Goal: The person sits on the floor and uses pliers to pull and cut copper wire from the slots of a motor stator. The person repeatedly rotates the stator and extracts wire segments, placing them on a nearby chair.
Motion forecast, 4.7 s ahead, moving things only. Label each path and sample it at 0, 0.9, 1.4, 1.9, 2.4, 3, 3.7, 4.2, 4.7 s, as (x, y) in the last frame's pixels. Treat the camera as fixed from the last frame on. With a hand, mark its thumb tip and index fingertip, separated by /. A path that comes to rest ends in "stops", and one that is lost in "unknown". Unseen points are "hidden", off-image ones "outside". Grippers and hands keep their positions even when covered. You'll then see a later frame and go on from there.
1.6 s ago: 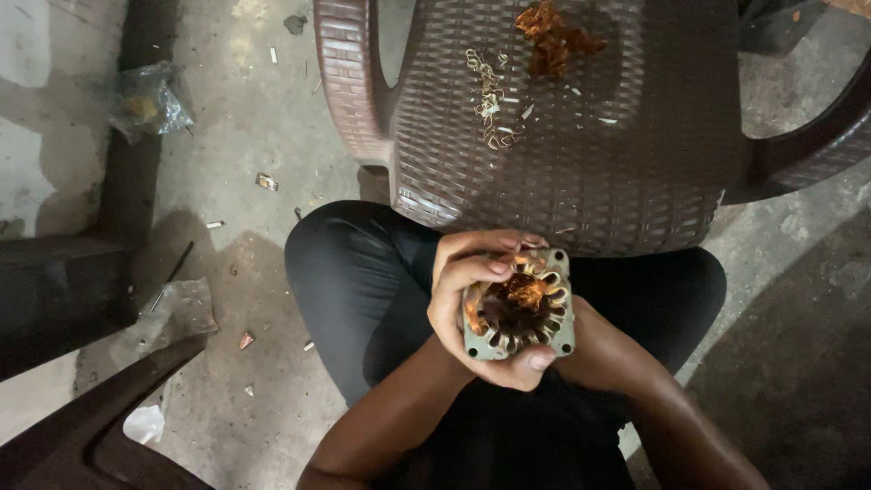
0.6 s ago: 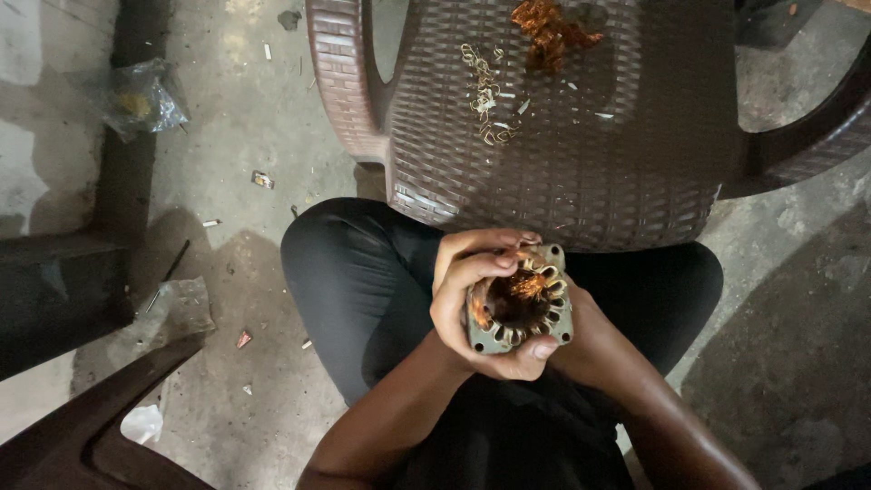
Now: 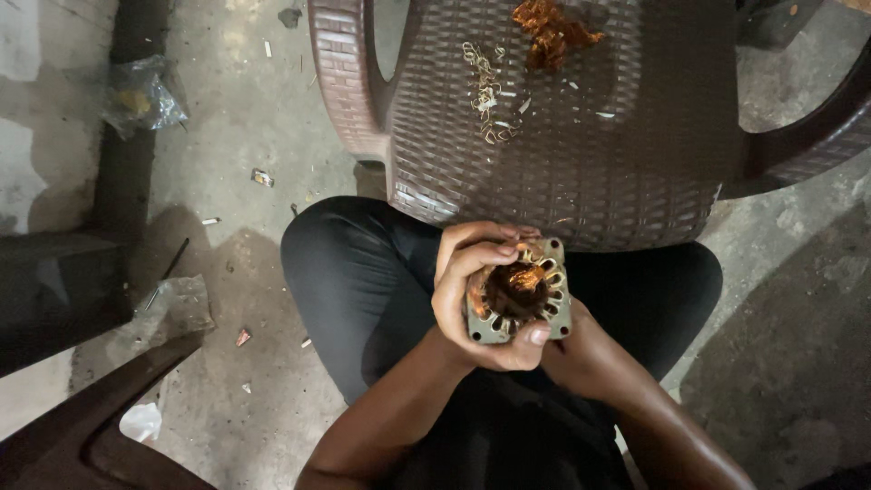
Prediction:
square metal motor stator: (517, 291) (517, 288) (517, 306) (515, 314) (513, 304) (513, 310) (532, 261) (556, 255) (580, 272)
long-nose pliers: hidden hidden hidden hidden hidden hidden (591, 258) (615, 254) (623, 271)
bundle of copper wire: (527, 278) (522, 270) (525, 291) (525, 296) (525, 289) (529, 266) (534, 235) (548, 225) (574, 248)
left hand: (552, 325)/(509, 250) (562, 317)/(504, 259) (553, 359)/(527, 271) (546, 362)/(533, 275) (537, 338)/(540, 274) (533, 351)/(548, 293) (581, 337)/(514, 255) (593, 344)/(522, 249) (629, 335)/(569, 284)
right hand: (523, 333)/(507, 302) (505, 324)/(499, 295) (511, 328)/(513, 303) (532, 318)/(537, 302) (550, 307)/(562, 281) (561, 301)/(573, 290) (582, 277)/(592, 223) (552, 267)/(571, 207) (563, 255)/(570, 207)

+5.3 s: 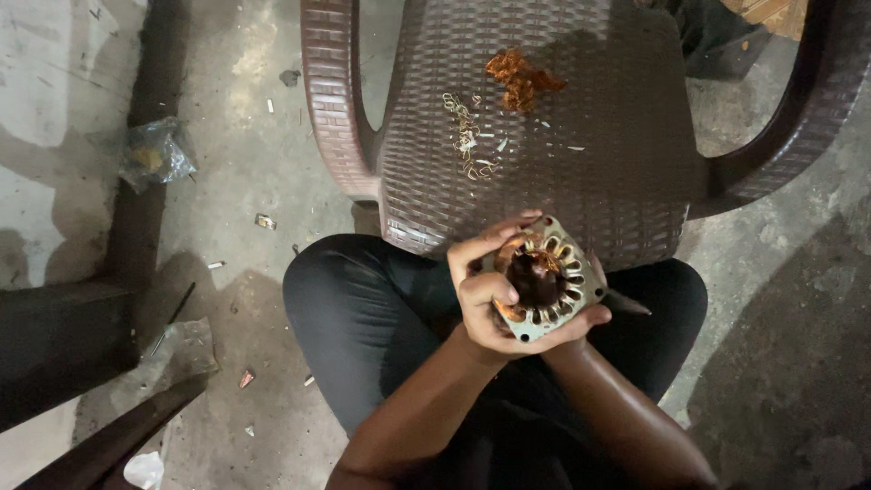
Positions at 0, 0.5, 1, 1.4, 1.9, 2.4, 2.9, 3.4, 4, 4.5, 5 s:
square metal motor stator: (546, 279) (438, 224) (478, 241) (512, 254) (523, 255) (525, 254) (529, 260) (514, 250) (511, 244) (534, 237) (518, 263)
long-nose pliers: (615, 298) (545, 315) (593, 183) (568, 136) (578, 112) (592, 227) (555, 210) (602, 170) (575, 219) (595, 245) (583, 280)
bundle of copper wire: (544, 261) (551, 211) (557, 162) (527, 121) (505, 109) stops
left hand: (599, 321)/(513, 282) (510, 255)/(401, 238) (537, 283)/(442, 249) (561, 293)/(490, 264) (574, 298)/(507, 262) (557, 276)/(505, 259) (565, 276)/(518, 260) (557, 288)/(498, 254) (536, 304)/(494, 219) (554, 304)/(501, 191) (539, 321)/(494, 234)
right hand: (526, 257)/(540, 235) (503, 298)/(510, 285) (570, 162)/(561, 160) (537, 120)/(542, 127) (570, 81)/(543, 84) (534, 283)/(569, 200) (538, 242)/(569, 219) (586, 193)/(622, 201) (545, 223)/(549, 239) (556, 237)/(546, 223) (543, 284)/(541, 267)

